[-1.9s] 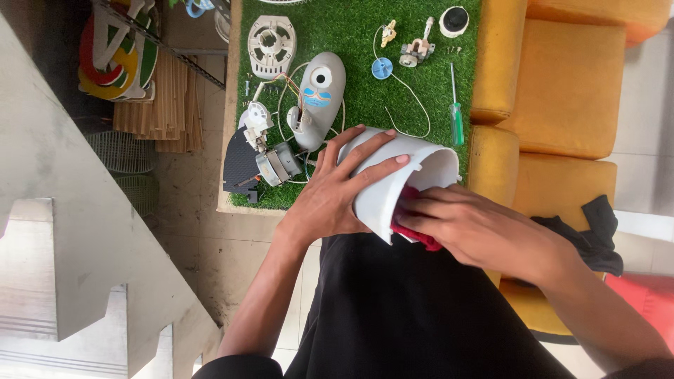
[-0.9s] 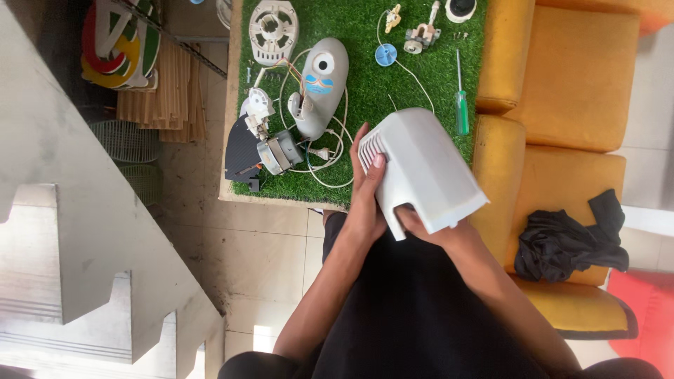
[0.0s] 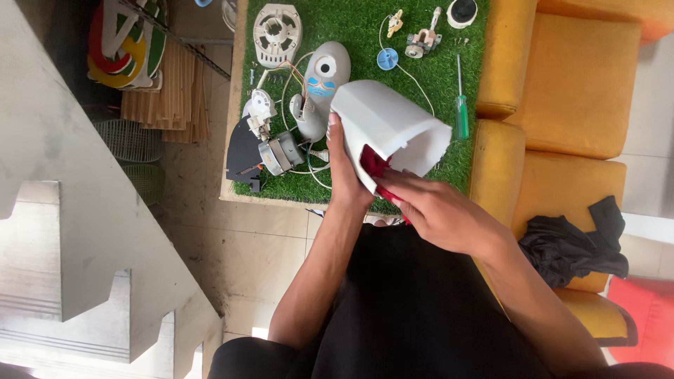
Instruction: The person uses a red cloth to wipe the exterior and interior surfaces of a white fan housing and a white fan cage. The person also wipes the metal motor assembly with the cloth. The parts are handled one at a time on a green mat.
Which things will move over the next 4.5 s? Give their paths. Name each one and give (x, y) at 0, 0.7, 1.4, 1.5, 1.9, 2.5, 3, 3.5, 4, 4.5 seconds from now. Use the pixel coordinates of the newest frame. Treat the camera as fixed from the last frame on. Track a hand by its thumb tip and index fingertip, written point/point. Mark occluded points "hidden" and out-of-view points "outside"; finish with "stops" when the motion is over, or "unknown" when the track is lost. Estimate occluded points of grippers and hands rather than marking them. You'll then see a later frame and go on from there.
white vented fan motor housing: (388, 132) (405, 125) (398, 131) (418, 136) (402, 130) (396, 143) (398, 146) (406, 149) (410, 153) (404, 131)
red cloth: (377, 171) (391, 148) (393, 166) (393, 168) (395, 177) (385, 180) hidden hidden hidden hidden
left hand: (334, 116)/(366, 105) (346, 132)/(379, 123) (356, 122)/(371, 122) (363, 128)/(386, 121) (351, 128)/(389, 125) (344, 134)/(377, 127) (347, 141)/(386, 134) (360, 137)/(392, 134) (375, 132)/(369, 133) (357, 135)/(371, 128)
right hand: (401, 202)/(381, 179) (399, 186)/(385, 168) (394, 195)/(384, 178) (396, 187)/(391, 173) (401, 185)/(392, 174) (393, 198)/(379, 186) (386, 183)/(379, 174) (389, 175)/(387, 166) (391, 178)/(388, 163) (388, 173)/(383, 155)

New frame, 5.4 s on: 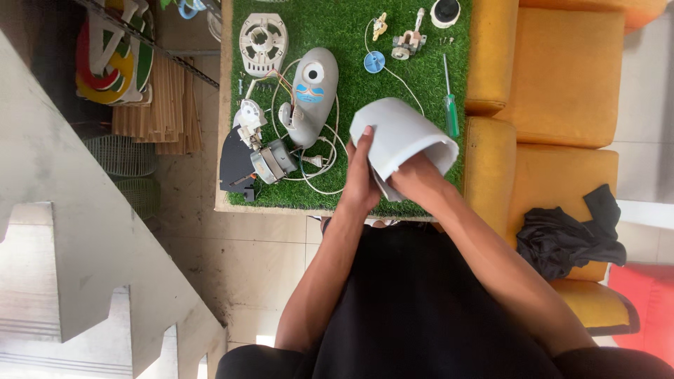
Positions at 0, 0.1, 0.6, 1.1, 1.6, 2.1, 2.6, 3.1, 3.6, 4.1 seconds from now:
white vented fan motor housing: (402, 142) (386, 135) (379, 137) (385, 133) (379, 128) (347, 134) (363, 139) (391, 147) (404, 155) (407, 150)
left hand: (369, 131)/(360, 130) (355, 125)/(342, 122) (352, 125)/(335, 125) (351, 125)/(339, 124) (339, 129)/(337, 129) (309, 129)/(316, 126) (330, 126)/(323, 125) (336, 143)/(372, 139) (355, 150)/(385, 140) (358, 136)/(370, 128)
right hand: (381, 163)/(380, 149) (390, 181)/(382, 168) (397, 188)/(387, 178) (386, 155)/(380, 146) (364, 162)/(357, 153) (383, 173)/(366, 163) (389, 191)/(374, 189) (379, 181)/(377, 169) (392, 187)/(382, 171) (384, 166)/(381, 149)

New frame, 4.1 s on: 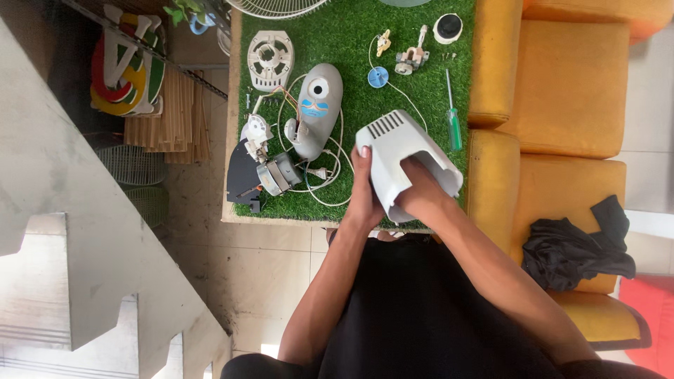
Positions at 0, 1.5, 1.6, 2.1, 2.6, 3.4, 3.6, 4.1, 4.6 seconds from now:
white vented fan motor housing: (406, 162) (387, 149) (377, 147) (382, 150) (409, 158) (400, 158) (379, 150) (391, 165) (385, 157)
left hand: (358, 149)/(371, 141) (336, 147)/(373, 139) (324, 148)/(364, 138) (332, 137)/(368, 134) (359, 157)/(398, 149) (364, 143)/(361, 145) (342, 136)/(340, 138) (365, 149)/(346, 147) (348, 142)/(335, 144)
right hand: (384, 178)/(381, 162) (403, 204)/(390, 199) (402, 200)/(386, 188) (390, 207)/(377, 195) (392, 175)/(392, 165) (387, 187)/(384, 182) (392, 199)/(378, 193) (389, 197)/(384, 184) (372, 171)/(370, 165)

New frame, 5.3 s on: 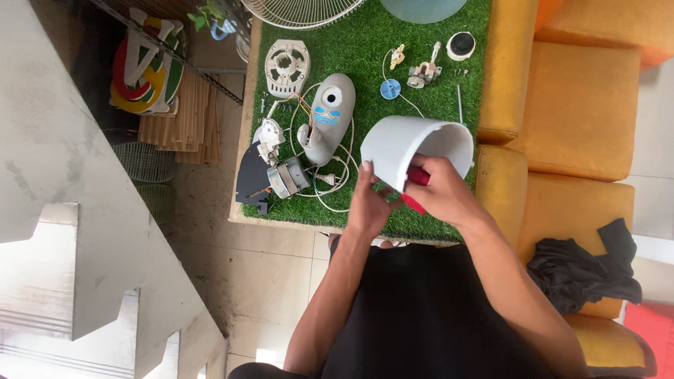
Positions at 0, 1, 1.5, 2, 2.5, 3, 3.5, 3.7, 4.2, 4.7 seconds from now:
white vented fan motor housing: (415, 152) (374, 158) (391, 158) (398, 150) (444, 202) (402, 223) (376, 220) (310, 183) (292, 98) (338, 47)
red cloth: (416, 187) (463, 211) (484, 197) (566, 166) hidden hidden hidden (389, 226) (383, 201) (388, 203)
left hand: (360, 163)/(378, 157) (325, 156)/(357, 141) (334, 159)/(367, 141) (343, 172)/(370, 152) (398, 237)/(375, 166) (336, 251)/(326, 178) (303, 236)/(300, 170) (263, 200)/(261, 158) (260, 115)/(240, 95) (344, 58)/(303, 16)
right hand: (398, 185)/(390, 167) (487, 203)/(470, 183) (512, 192)/(498, 167) (608, 187)/(601, 150) (439, 198)/(433, 177) (425, 212)/(423, 191) (398, 218)/(397, 201) (415, 227)/(408, 214) (386, 178)/(383, 185) (393, 174)/(390, 187)

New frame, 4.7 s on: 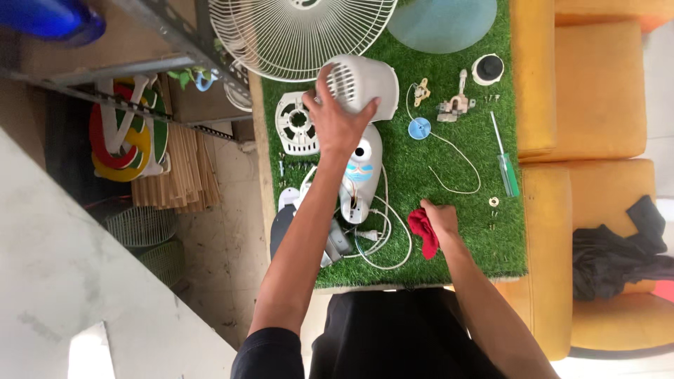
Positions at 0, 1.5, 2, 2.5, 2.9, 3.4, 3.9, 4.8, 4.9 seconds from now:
white vented fan motor housing: (361, 88) (376, 70) stops
red cloth: (423, 231) (422, 228) (427, 216) (396, 284) (356, 310) (373, 312) (395, 305) (361, 328) (347, 315)
white slotted motor cover plate: (297, 123) (296, 105) (303, 224) (351, 283) (350, 325) (349, 346) (341, 323) (351, 293) (360, 293)
left hand: (377, 105)/(325, 65) (319, 118)/(277, 82) (248, 240)/(286, 187) (307, 280)/(345, 245) (320, 322)/(348, 264) (319, 337)/(349, 274) (303, 315)/(339, 274) (309, 290)/(356, 261) (316, 288)/(363, 261)
right hand: (422, 200)/(422, 213) (423, 200)/(424, 215) (432, 192)/(421, 195) (401, 287)/(394, 278) (369, 320)/(345, 313) (384, 317)/(357, 302) (390, 306)/(379, 293) (362, 327)/(353, 318) (360, 321)/(350, 312)

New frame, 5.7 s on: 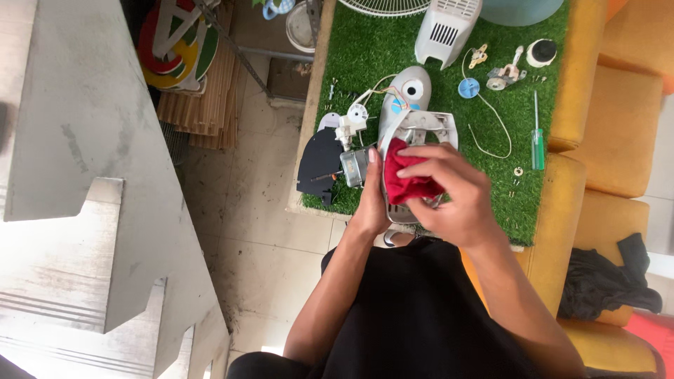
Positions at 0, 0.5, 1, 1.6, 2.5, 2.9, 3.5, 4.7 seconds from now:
red cloth: (408, 175) (402, 200) (424, 173) (398, 208) (387, 218) (416, 214) (509, 233) (633, 230)
white slotted motor cover plate: (418, 163) (412, 162) (390, 155) (392, 149) (391, 144) (411, 147) (481, 179) (607, 196)
left hand: (368, 155)/(416, 151) (354, 148)/(414, 148) (337, 146)/(393, 136) (337, 141)/(386, 131) (338, 153)/(389, 136) (359, 153)/(406, 139) (448, 156)/(479, 163) (594, 180)/(591, 163)
right hand: (408, 190)/(405, 172) (401, 216)/(399, 198) (426, 186)/(426, 176) (399, 222)/(395, 205) (388, 227)/(386, 200) (420, 217)/(416, 197) (508, 242)/(512, 218) (619, 242)/(657, 229)

